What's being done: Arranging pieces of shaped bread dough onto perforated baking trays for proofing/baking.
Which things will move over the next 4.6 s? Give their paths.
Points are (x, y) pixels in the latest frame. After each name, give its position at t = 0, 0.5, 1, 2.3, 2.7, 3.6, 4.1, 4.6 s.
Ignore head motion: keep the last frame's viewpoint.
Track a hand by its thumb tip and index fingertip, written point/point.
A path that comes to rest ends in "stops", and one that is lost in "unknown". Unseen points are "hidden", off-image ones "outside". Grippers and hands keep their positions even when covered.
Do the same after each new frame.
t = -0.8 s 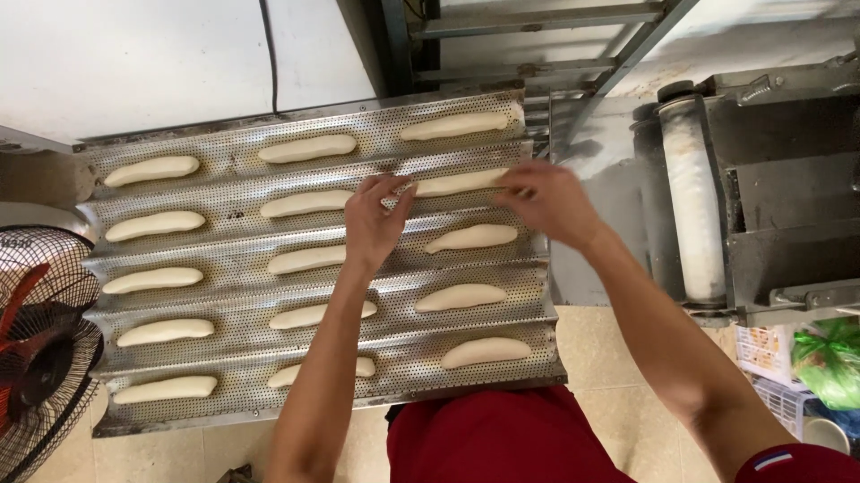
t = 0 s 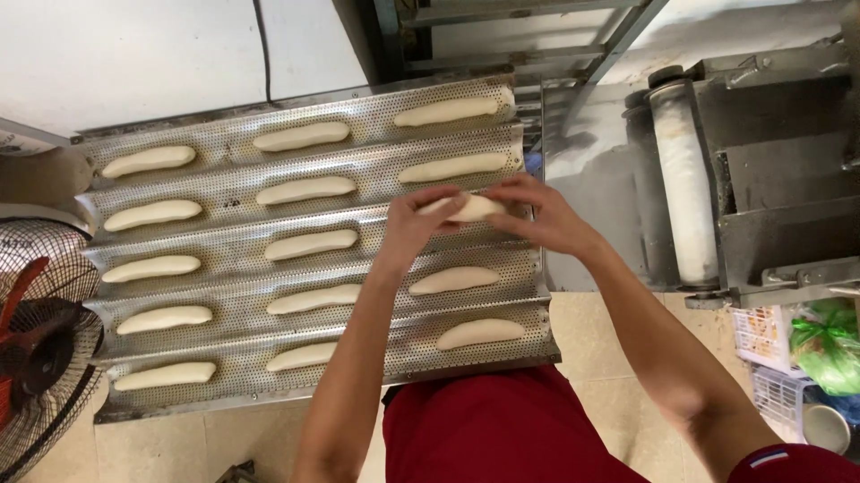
shaped dough piece: (465, 208) (473, 219) (464, 220) stops
shaped dough piece: (454, 279) (454, 279) (454, 279) (474, 282) (474, 285) (470, 297) stops
left hand: (462, 204)/(465, 194) (435, 219)/(435, 212) (424, 238)/(421, 222) (454, 291)/(453, 275) (430, 294)/(424, 284) (482, 352)/(474, 333) (449, 360)/(452, 341) (429, 358)/(427, 347)
right hand: (493, 224)/(486, 198) (508, 221)/(503, 205) (508, 225)/(505, 208) (495, 288)/(491, 269) (510, 290)/(514, 268) (494, 369)/(485, 338) (512, 348)/(509, 327) (526, 351)/(524, 331)

